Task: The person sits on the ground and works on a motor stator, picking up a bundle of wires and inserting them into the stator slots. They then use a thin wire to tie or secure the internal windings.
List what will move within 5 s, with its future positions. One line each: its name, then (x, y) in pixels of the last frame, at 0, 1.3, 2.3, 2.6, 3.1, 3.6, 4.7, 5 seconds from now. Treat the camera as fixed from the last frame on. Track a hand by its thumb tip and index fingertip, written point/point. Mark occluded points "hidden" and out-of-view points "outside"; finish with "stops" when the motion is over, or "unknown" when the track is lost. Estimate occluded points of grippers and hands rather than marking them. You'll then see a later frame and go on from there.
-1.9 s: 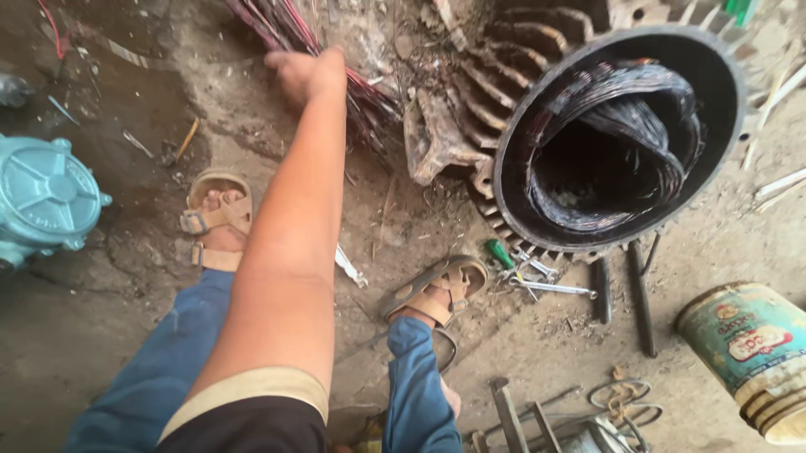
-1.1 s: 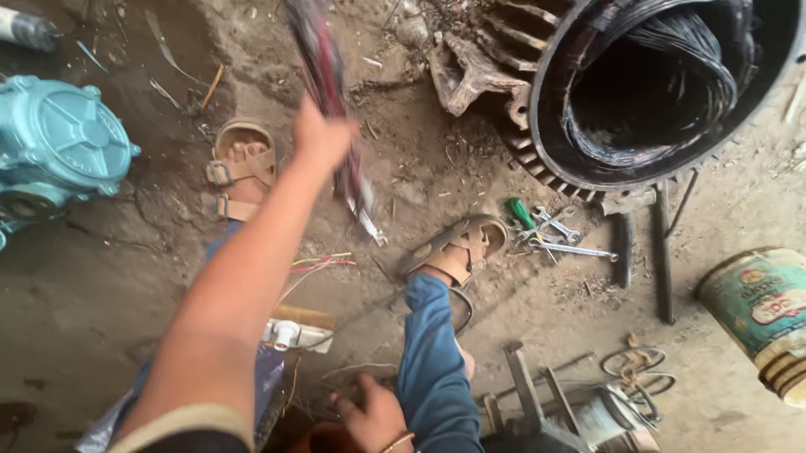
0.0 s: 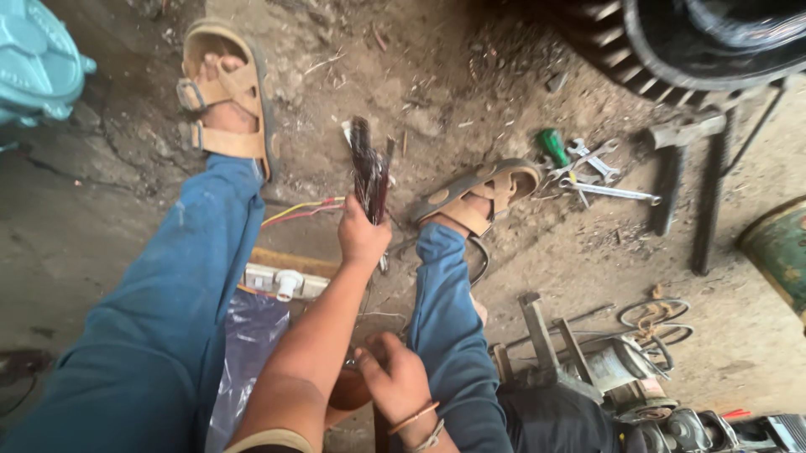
bundle of dark copper wires: (370, 182) (353, 216) stops
grey-blue plastic wire spool: hidden hidden hidden hidden hidden hidden (400, 170) (433, 131)
left hand: (383, 215)/(361, 199) outside/(256, 423) outside (53, 384)/(20, 324) outside unknown
right hand: (361, 353)/(370, 347) (465, 413)/(452, 390) (499, 416)/(495, 384) outside/(462, 433) (576, 368)/(601, 346) (674, 339)/(717, 332) (399, 428)/(382, 402) outside

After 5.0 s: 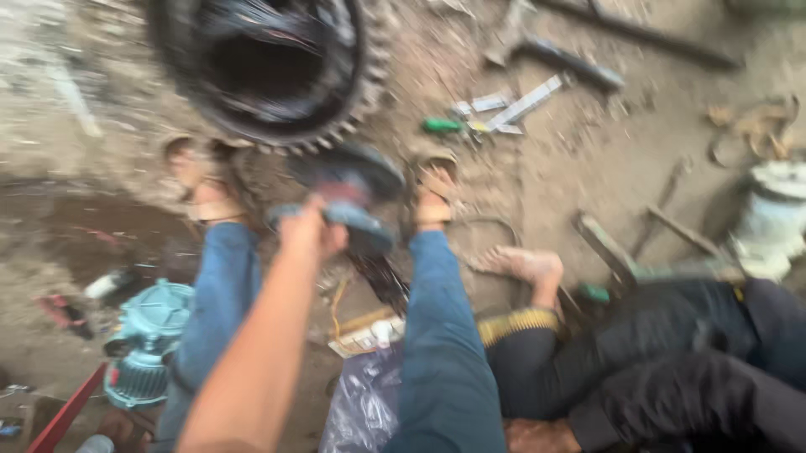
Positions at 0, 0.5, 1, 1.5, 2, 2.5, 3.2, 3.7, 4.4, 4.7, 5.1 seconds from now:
left hand: (315, 185)/(326, 190) (308, 301)/(315, 306) (333, 316)/(323, 300) (332, 328)/(326, 304) (324, 331)/(318, 303) (328, 330)/(320, 302) (332, 324)/(324, 298) (333, 323)/(328, 305) (340, 336)/(338, 341) (348, 314)/(345, 353) (346, 308)/(349, 337)
right hand: outside (381, 239)/(372, 257) (385, 248)/(373, 268) (354, 284)/(339, 301) (347, 313)/(338, 317) (350, 294)/(341, 300) (340, 285)/(329, 294) (336, 281)/(315, 300) (324, 285)/(338, 271) (358, 268)/(349, 256) (369, 265)/(355, 251)

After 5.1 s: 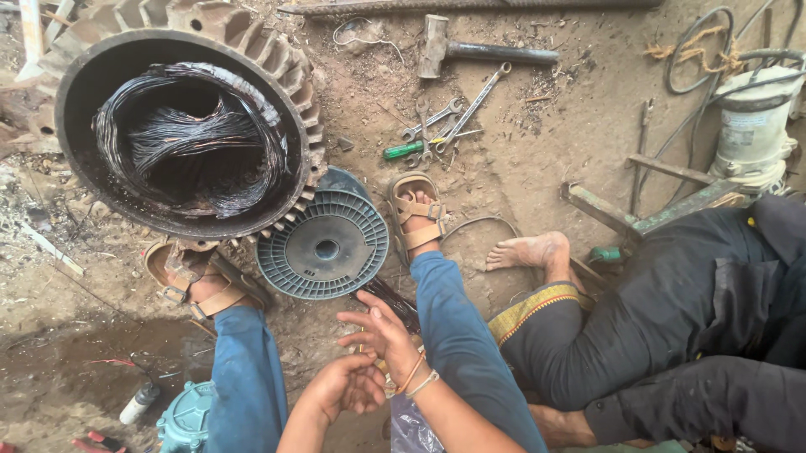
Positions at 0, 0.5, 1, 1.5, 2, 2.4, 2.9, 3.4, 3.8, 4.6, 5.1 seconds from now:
left hand: (369, 353)/(380, 381) (371, 356)/(371, 373) (363, 343)/(372, 375) (353, 339)/(371, 362) (365, 353)/(373, 365) (361, 344)/(371, 356) (350, 350)/(340, 357) (347, 355)/(341, 355) (350, 355)/(341, 355) (345, 331)/(338, 349) (363, 341)/(347, 349)
right hand: (375, 308)/(359, 296) (359, 324)/(353, 302) (364, 316)/(359, 298) (361, 328)/(350, 300) (361, 327)/(349, 304) (430, 334)/(446, 290) (768, 400)/outside (674, 393)/(750, 375) (670, 405)/(743, 388) (437, 273)/(438, 288) (414, 277)/(397, 302)

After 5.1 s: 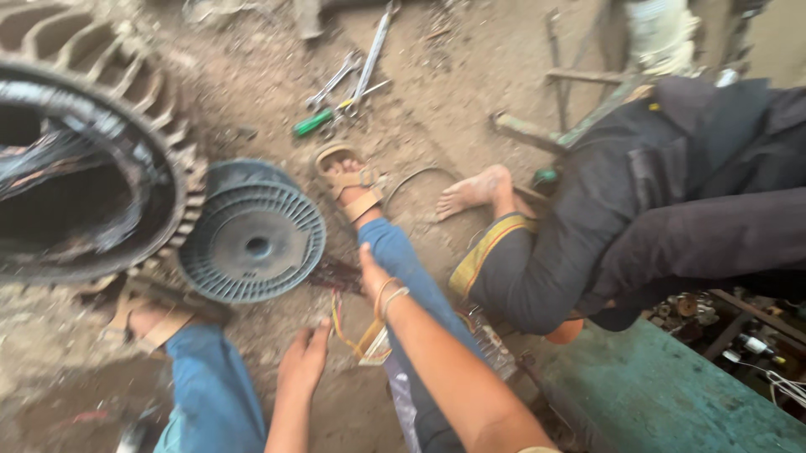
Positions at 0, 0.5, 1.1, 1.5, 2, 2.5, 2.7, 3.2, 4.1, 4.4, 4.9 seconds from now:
grey-blue plastic wire spool: (252, 237) (252, 237) (252, 237) (252, 237) (252, 237) (252, 237) (252, 237) (252, 237) (252, 237) (251, 234) (288, 276)
left hand: (324, 322)/(314, 333) (325, 332)/(312, 338) (330, 330)/(319, 333) (328, 335)/(314, 339) (328, 345)/(312, 342) (332, 348)/(314, 344) (336, 349)/(317, 344) (339, 349)/(319, 345) (310, 335)/(286, 333) (239, 251)/(165, 254) (293, 298)/(235, 294)
right hand: (364, 245)/(357, 274) (348, 255)/(337, 276) (347, 258)/(341, 274) (339, 267)/(333, 287) (338, 271)/(335, 289) (335, 271)/(337, 290) (335, 270)/(336, 286) (332, 267)/(330, 281) (319, 254)/(341, 238) (256, 229)/(262, 163) (308, 284)/(317, 237)

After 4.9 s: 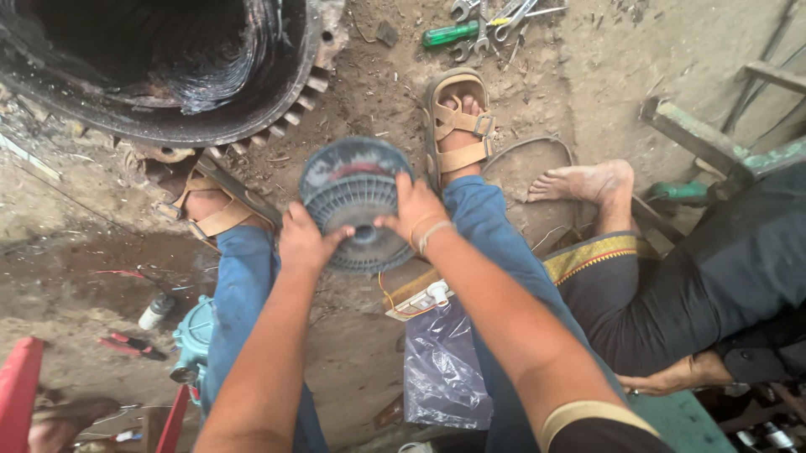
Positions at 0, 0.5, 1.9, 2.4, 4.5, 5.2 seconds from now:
grey-blue plastic wire spool: (358, 208) (374, 237) (359, 221) stops
left hand: (353, 232)/(296, 206) (361, 261)/(328, 235) (345, 219)/(346, 190) (340, 88)/(316, 34) outside outside
right hand: (375, 224)/(401, 175) (400, 252)/(424, 220) (407, 183)/(388, 175) (367, 6)/outside unknown

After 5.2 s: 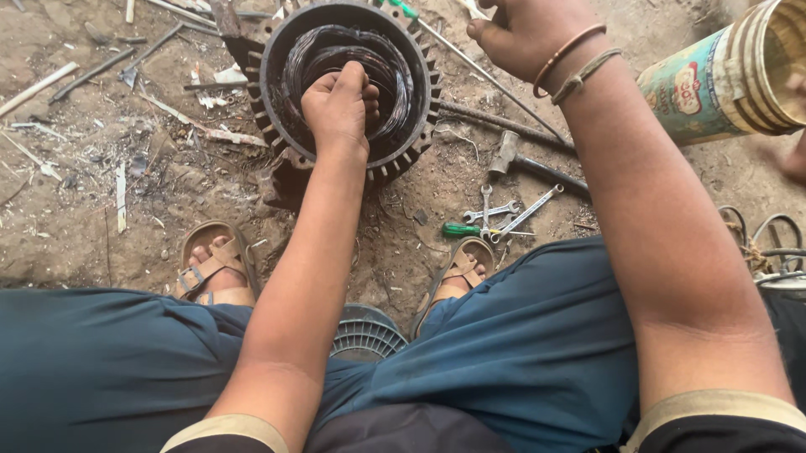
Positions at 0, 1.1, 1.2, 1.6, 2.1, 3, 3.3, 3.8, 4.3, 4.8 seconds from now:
left hand: (357, 68)/(361, 82) (354, 107)/(352, 106) (355, 106)/(357, 103) (360, 91)/(362, 89) (359, 99)/(360, 95) (349, 104)/(348, 98) (349, 101)/(352, 96) (354, 99)/(357, 97) (356, 95)/(354, 92) (355, 93)/(363, 99)
right hand: (473, 26)/(488, 19) (391, 77)/(398, 82) (391, 79)/(399, 82) (385, 116)/(380, 106) (386, 90)/(383, 64) (406, 81)/(398, 75) (387, 67)/(396, 70) (385, 86)/(383, 80) (388, 116)/(373, 105) (384, 65)/(391, 67)

